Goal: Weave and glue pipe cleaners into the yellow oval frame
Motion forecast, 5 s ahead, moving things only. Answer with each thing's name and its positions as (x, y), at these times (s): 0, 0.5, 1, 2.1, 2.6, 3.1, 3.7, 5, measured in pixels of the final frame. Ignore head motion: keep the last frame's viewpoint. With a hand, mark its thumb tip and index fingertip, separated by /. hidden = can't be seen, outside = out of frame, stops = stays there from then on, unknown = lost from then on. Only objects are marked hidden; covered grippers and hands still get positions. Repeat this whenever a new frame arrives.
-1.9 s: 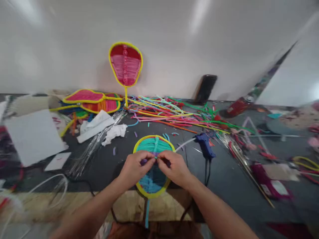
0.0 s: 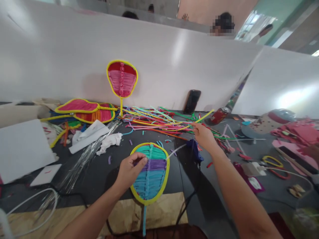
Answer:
small coiled teal pipe cleaner piece: (147, 157) (146, 158) (146, 158) (149, 162) (148, 163) (149, 162) (149, 163) (150, 165)
bunch of colorful pipe cleaners: (159, 120) (159, 122) (157, 123) (154, 125) (154, 127) (155, 127) (152, 128) (154, 124)
left hand: (147, 158)/(147, 161) (146, 158)/(146, 160) (146, 159)/(146, 161) (147, 163)/(147, 166) (146, 163)/(147, 166) (146, 164)/(148, 165) (147, 164)/(149, 166) (149, 165)/(151, 168)
right hand: (195, 129)/(190, 125) (201, 131)/(198, 129) (202, 132)/(198, 130) (136, 127)/(139, 120) (138, 122)/(140, 122) (128, 116)/(129, 111) (143, 133)/(138, 120) (150, 165)/(151, 166)

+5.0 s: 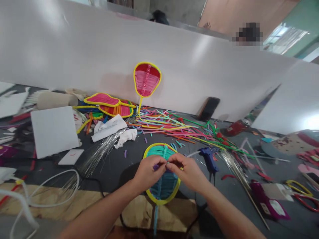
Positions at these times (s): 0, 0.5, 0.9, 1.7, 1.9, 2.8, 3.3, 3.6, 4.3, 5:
small coiled teal pipe cleaner piece: (166, 163) (172, 168) (172, 169) (171, 166) (171, 168) (171, 165) (170, 166) (172, 166) (168, 161) (156, 170)
left hand: (166, 163)/(167, 166) (170, 167)/(170, 171) (172, 168)/(171, 174) (169, 166)/(169, 170) (169, 167)/(169, 171) (167, 163)/(170, 166) (169, 166)/(168, 170) (171, 165)/(171, 170) (168, 162)/(166, 164) (153, 171)/(153, 173)
right hand: (168, 163)/(167, 164) (174, 169)/(172, 173) (174, 168)/(174, 174) (173, 168)/(172, 172) (173, 169)/(173, 173) (173, 167)/(173, 172) (173, 167)/(171, 172) (173, 167)/(173, 172) (177, 164)/(173, 164) (163, 132)/(162, 122)

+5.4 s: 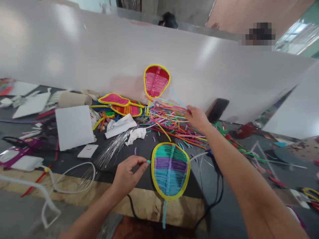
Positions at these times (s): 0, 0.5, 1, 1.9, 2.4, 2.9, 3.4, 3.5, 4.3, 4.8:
blue hot glue gun: (213, 158) (213, 158) (213, 158) (235, 157) (228, 154) (196, 167) (193, 167) (194, 168) (213, 154) (225, 151)
small coiled teal pipe cleaner piece: (149, 162) (145, 175) (154, 169) (166, 157) (172, 146) (169, 148) (170, 149) (170, 150) (168, 148) (174, 152)
left hand: (145, 163)/(146, 165) (142, 175)/(142, 178) (152, 170)/(152, 171) (168, 157)/(165, 160) (174, 145)/(171, 148) (171, 148)/(169, 151) (171, 149)/(169, 151) (171, 149)/(169, 151) (168, 149)/(167, 151) (173, 155)/(172, 155)
right hand: (185, 112)/(184, 112) (178, 120)/(176, 112) (229, 139)/(224, 136) (232, 160)/(232, 161) (216, 157)/(211, 154) (189, 170)/(186, 163) (186, 170)/(185, 160) (186, 169)/(185, 160) (205, 154)/(202, 167) (217, 150)/(212, 161)

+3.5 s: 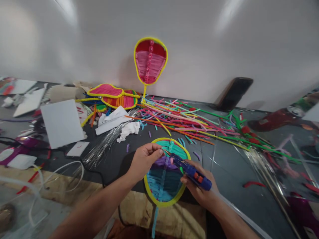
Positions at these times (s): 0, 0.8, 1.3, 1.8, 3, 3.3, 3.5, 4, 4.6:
blue hot glue gun: (191, 173) (220, 158) (242, 155) (242, 155) (239, 154) (238, 154) (239, 154) (244, 155) (242, 154)
small coiled teal pipe cleaner piece: (162, 150) (161, 147) (170, 151) stops
left hand: (164, 150)/(163, 151) (161, 149)/(160, 150) (169, 155)/(168, 154) (167, 157)/(169, 155) (162, 152)/(168, 151) (158, 160)/(172, 157) (162, 160)/(173, 158) (169, 153)/(169, 150) (170, 154)/(170, 155)
right hand: (180, 176)/(180, 163) (207, 158)/(203, 172) (225, 153)/(216, 166) (225, 153)/(216, 166) (223, 153)/(214, 165) (223, 154)/(214, 166) (223, 154)/(214, 166) (227, 152)/(219, 163) (225, 152)/(216, 163)

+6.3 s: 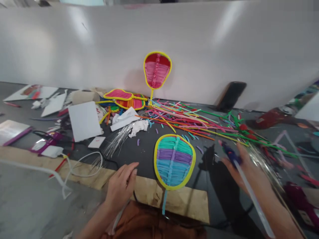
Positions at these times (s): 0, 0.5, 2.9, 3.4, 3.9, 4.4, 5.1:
blue hot glue gun: (231, 155) (224, 162) (221, 165) stops
bunch of colorful pipe cleaners: (182, 119) (182, 119) (188, 113) (180, 115) (180, 108) (180, 109) (179, 111)
left hand: (134, 171)/(138, 164) (137, 174)/(131, 186) (153, 130)/(154, 126) (150, 132)/(154, 129) (151, 133)/(155, 129) stops
right hand: (223, 158)/(237, 144) (221, 168)/(231, 153) (227, 132)/(228, 128) (185, 126)/(186, 109) (188, 102)/(187, 102) (188, 106)/(187, 104) (195, 115)/(193, 117)

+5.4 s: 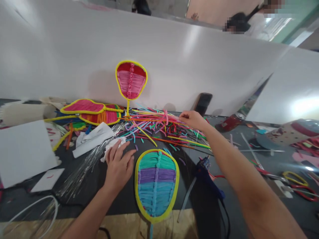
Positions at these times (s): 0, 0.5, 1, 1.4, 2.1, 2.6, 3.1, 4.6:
bunch of colorful pipe cleaners: (160, 122) (160, 122) (159, 123) (161, 130) (160, 127) (158, 124) (162, 125) (162, 125)
left hand: (131, 157)/(136, 152) (131, 156)/(136, 152) (131, 156)/(136, 153) (131, 157)/(137, 153) (131, 157)/(137, 153) (130, 156)/(135, 152) (129, 155)/(133, 151) (152, 177)/(150, 186)
right hand: (180, 119)/(179, 121) (162, 118)/(162, 121) (151, 127)/(154, 110) (154, 129)/(151, 126) (157, 122)/(152, 117) (154, 120)/(152, 112) (142, 139)/(141, 140) (166, 185)/(158, 183)

